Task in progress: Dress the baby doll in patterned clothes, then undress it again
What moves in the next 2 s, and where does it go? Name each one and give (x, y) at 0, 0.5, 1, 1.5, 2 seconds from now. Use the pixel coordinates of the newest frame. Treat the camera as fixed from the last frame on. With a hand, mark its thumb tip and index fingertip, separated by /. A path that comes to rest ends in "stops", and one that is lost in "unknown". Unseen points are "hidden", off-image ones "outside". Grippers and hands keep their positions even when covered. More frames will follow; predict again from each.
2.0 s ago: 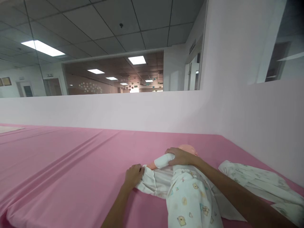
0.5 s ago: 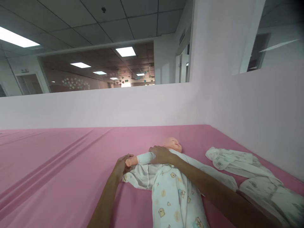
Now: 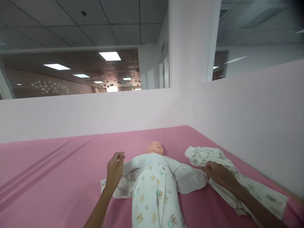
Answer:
left hand: (122, 155)/(125, 154) (171, 164)/(175, 162) (168, 165)/(172, 162) (174, 169)/(176, 165) (175, 171)/(178, 164)
right hand: (202, 166)/(208, 173) (203, 170)/(199, 167) (210, 155)/(209, 155) (188, 164)/(189, 167) (193, 165)/(195, 166)

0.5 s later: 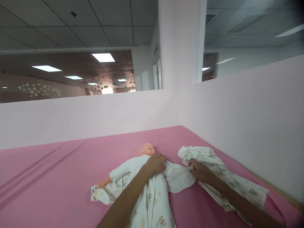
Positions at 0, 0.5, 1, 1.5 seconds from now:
left hand: (162, 166)/(166, 164) (160, 167)/(164, 164) (166, 171)/(168, 166) (166, 173)/(170, 165)
right hand: (194, 170)/(191, 167) (200, 154)/(200, 155) (180, 165)/(181, 168) (185, 166)/(187, 167)

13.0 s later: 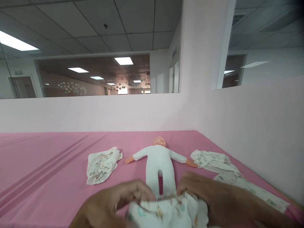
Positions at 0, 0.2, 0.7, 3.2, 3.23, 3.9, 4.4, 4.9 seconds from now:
white baby pants with yellow animal print: (166, 214) (170, 190) (172, 180) hidden hidden hidden (72, 193) (72, 193)
white baby shirt with green print: (214, 162) (214, 162) (214, 162) (214, 162) (214, 162) (223, 152) (188, 154) (158, 175)
left hand: outside/(150, 215) (144, 165)/(146, 161) (143, 144)/(146, 143) unknown
right hand: (199, 219)/(184, 209) (205, 195)/(177, 164) (187, 132)/(183, 131) (217, 176)/(219, 169) (217, 176)/(218, 169) (235, 146)/(235, 147) (192, 141)/(191, 138) (183, 156)/(179, 153)

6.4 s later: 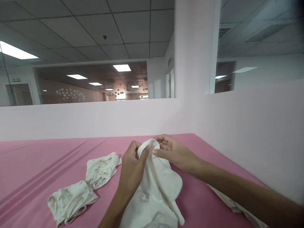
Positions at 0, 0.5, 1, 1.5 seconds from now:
white baby shirt with green print: (154, 189) (145, 185) (154, 165) (142, 158)
left hand: (149, 146)/(144, 154) (135, 147)/(127, 153) (144, 166)/(139, 162) (159, 161)/(161, 175)
right hand: (154, 153)/(152, 142) (164, 152)/(167, 159) (162, 126)/(161, 128) (145, 139)/(145, 125)

